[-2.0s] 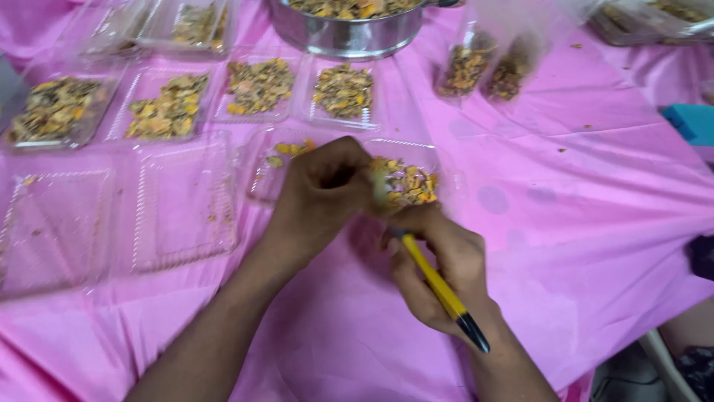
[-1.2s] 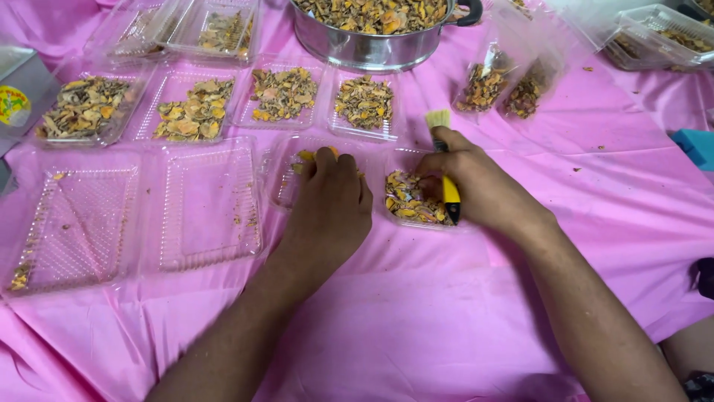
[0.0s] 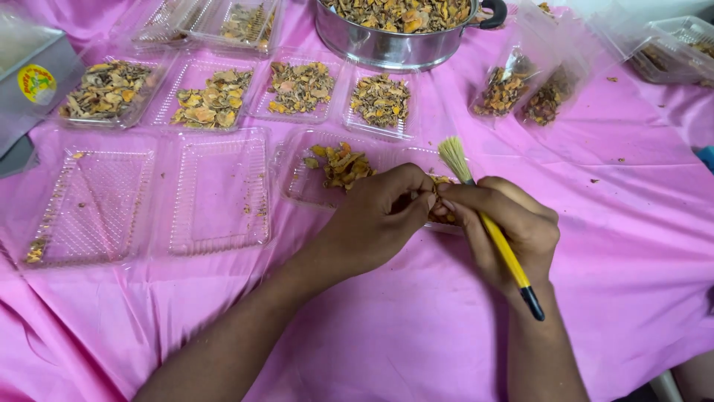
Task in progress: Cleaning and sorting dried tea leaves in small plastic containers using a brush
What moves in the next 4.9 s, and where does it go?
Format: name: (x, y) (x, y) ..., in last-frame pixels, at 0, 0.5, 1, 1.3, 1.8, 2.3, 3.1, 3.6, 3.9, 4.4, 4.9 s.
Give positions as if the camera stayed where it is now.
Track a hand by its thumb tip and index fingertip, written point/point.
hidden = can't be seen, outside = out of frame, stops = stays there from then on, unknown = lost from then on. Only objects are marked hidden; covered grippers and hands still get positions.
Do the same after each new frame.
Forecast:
yellow-handled brush: (491, 229) (503, 237) (509, 243) (513, 282) (503, 280) (510, 249) (533, 257) (528, 273) (572, 233) (451, 187) (451, 192)
small dried yellow slice: (435, 191) (440, 212) (432, 211) (426, 195) (432, 191) (452, 215) (434, 190) (435, 188) (396, 167) hidden hidden
left hand: (428, 199)/(423, 213) (427, 205)/(439, 212) (418, 216)/(419, 220) (408, 207)/(411, 209) (419, 202)/(432, 208) (434, 217)/(441, 224) (419, 209)/(419, 209) (421, 206)/(429, 206) (385, 185)/(389, 189) (372, 176)/(368, 185) (406, 193)/(397, 201)
right hand: (454, 202)/(446, 195) (453, 218)/(449, 212) (479, 221)/(476, 203) (479, 241)/(467, 234) (480, 240)/(462, 232) (463, 219)/(461, 211) (504, 226)/(531, 207) (496, 244)/(497, 228) (529, 195)/(529, 192) (427, 212)/(418, 205) (422, 216)/(416, 207)

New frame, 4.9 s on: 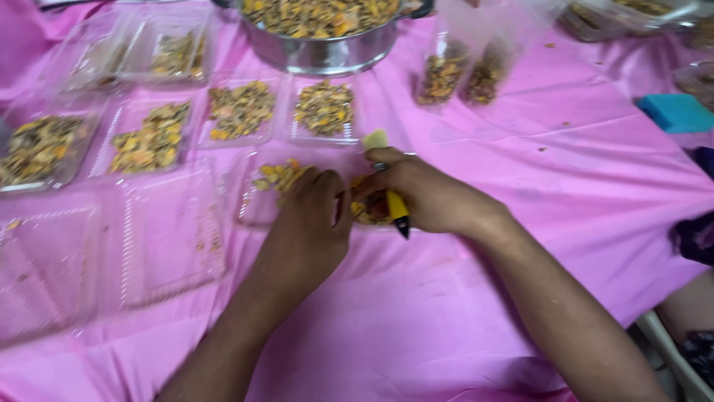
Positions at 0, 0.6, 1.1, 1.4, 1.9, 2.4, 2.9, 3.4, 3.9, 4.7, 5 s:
yellow-handled brush: (389, 188) (416, 191) (421, 207) (477, 220) (419, 269) (409, 225) (437, 219) (430, 227) (460, 251) (425, 170) (416, 183)
small dried yellow slice: hidden (376, 194) (380, 202) (362, 189) (352, 192) (358, 206) (376, 208) (368, 206) (356, 190) hidden hidden
left hand: (345, 198)/(339, 207) (370, 208)/(373, 202) (366, 228)/(364, 232) (349, 200)/(360, 206) (340, 192)/(342, 202) (349, 200)/(349, 213) (370, 214)/(375, 221) (362, 223)/(357, 225) (347, 214)/(338, 215) (304, 183)/(298, 192) (311, 186)/(309, 197)
right hand: (366, 217)/(359, 209) (381, 206)/(386, 193) (393, 205)/(393, 201) (450, 197)/(454, 167) (395, 254)/(376, 243) (373, 211)/(369, 200) (382, 212)/(378, 211) (385, 209)/(382, 201) (412, 233)/(414, 211) (406, 191)/(405, 191) (403, 203)/(401, 204)

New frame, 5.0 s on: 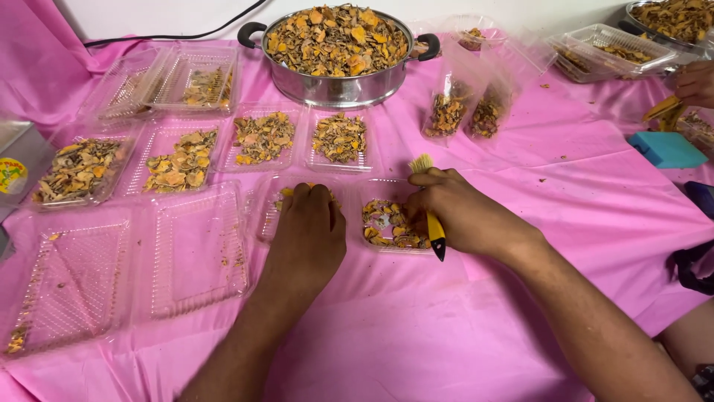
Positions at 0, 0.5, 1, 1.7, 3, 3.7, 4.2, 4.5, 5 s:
yellow-handled brush: (431, 210) (446, 213) (455, 219) (445, 229) (454, 276) (448, 256) (454, 251) (458, 266) (451, 282)
small dried orange slice: hidden (401, 212) (398, 221) (391, 218) (374, 218) (400, 234) (401, 227) (385, 225) (375, 225)
left hand: (334, 208)/(331, 218) (386, 234)/(386, 225) (384, 236)/(389, 237) (378, 236)/(377, 241) (373, 232)/(375, 236) (393, 230)/(391, 249) (388, 241)/(393, 245) (375, 240)/(376, 241) (370, 234)/(371, 232)
right hand: (418, 228)/(416, 229) (419, 214)/(412, 217) (414, 223)/(416, 224) (409, 226)/(413, 225) (437, 260)/(424, 239) (413, 239)/(408, 229) (409, 232)/(406, 227) (427, 240)/(424, 217) (428, 263)/(417, 241)

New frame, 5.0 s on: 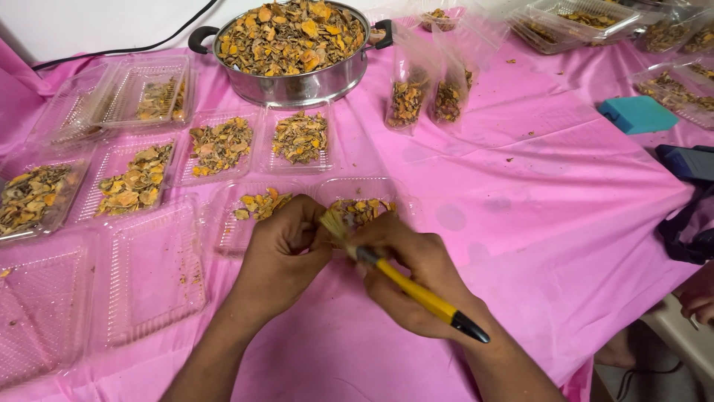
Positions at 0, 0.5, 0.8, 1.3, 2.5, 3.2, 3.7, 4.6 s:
yellow-handled brush: (399, 279) (431, 199) (381, 198) (396, 223) (435, 254) (399, 278) (383, 260) (412, 274)
small dried yellow slice: hidden hidden hidden (344, 212) (337, 223) (334, 222) (340, 233) (334, 221)
left hand: (327, 236)/(325, 235) (264, 214)/(264, 218) (279, 211)/(271, 215) (335, 226)/(337, 227) (325, 233)/(320, 237) (322, 235)/(324, 236) (334, 234)/(343, 242) (329, 235)/(333, 241)
right hand: (376, 262)/(362, 241) (419, 209)/(381, 195) (374, 209)/(356, 207) (354, 218)/(349, 214) (397, 227)/(401, 190) (367, 253)/(366, 239) (352, 234)/(340, 230) (377, 247)/(369, 241)

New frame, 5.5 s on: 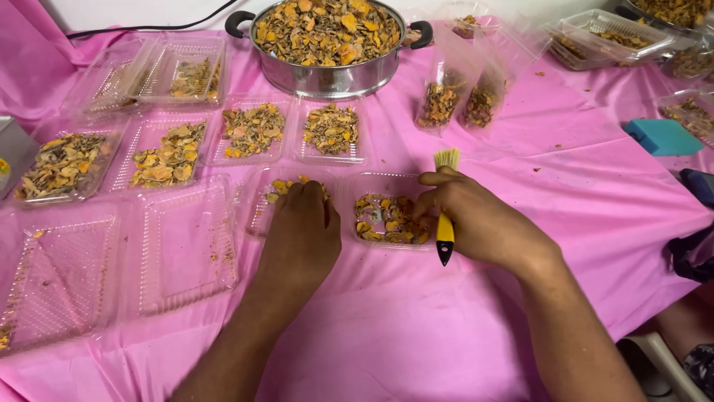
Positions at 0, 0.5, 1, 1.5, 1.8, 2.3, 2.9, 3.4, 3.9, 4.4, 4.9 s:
yellow-handled brush: (445, 209) (434, 205) (449, 223) (437, 239) (479, 248) (447, 256) (452, 262) (420, 246) (444, 247) (441, 254) (439, 270)
round dried orange slice: hidden hidden (392, 218) (389, 219) (373, 210) (364, 206) (363, 201) (381, 223) (392, 219) (388, 227) (362, 209)
left hand: (327, 205)/(322, 213) (332, 204)/(328, 214) (382, 228)/(390, 228) (375, 227)/(386, 225) (361, 215)/(359, 225) (353, 208)/(356, 219) (355, 207)/(353, 222) (368, 216)/(376, 225) (380, 234)/(380, 241) (379, 244)/(379, 246) (354, 230)/(349, 237)
right hand: (419, 227)/(418, 231) (415, 232)/(409, 228) (400, 215)/(400, 208) (391, 220)/(390, 226) (446, 214)/(454, 184) (413, 231)/(418, 216) (413, 235)/(416, 215) (384, 226)/(375, 211) (394, 225)/(393, 218) (403, 233)/(399, 218) (413, 255)/(415, 228)

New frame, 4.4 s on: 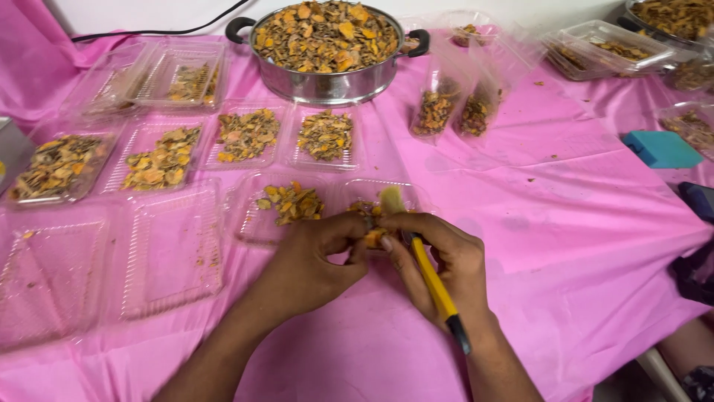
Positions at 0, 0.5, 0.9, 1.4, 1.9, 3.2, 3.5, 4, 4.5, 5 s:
yellow-handled brush: (425, 266) (421, 282) (401, 294) (446, 267) (408, 219) (419, 227) (427, 229) (437, 229) (454, 247) (468, 263)
round dried orange slice: (374, 237) (355, 217) (345, 207) (331, 195) hidden (313, 207) stops
left hand: (365, 253)/(365, 255) (341, 239)/(335, 245) (344, 235)/(338, 241) (322, 222)/(312, 228) (311, 210)/(306, 214) (365, 233)/(367, 238) (362, 224)/(362, 227) (372, 239)/(372, 240) (360, 242)/(351, 239) (361, 229)/(357, 232)
right hand: (387, 243)/(383, 228) (396, 266)/(398, 238) (388, 276)/(376, 250) (417, 241)/(409, 226) (387, 233)/(381, 228) (379, 235)/(376, 230) (384, 223)/(377, 212) (397, 216)/(391, 211) (432, 240)/(417, 227) (449, 234)/(441, 223)

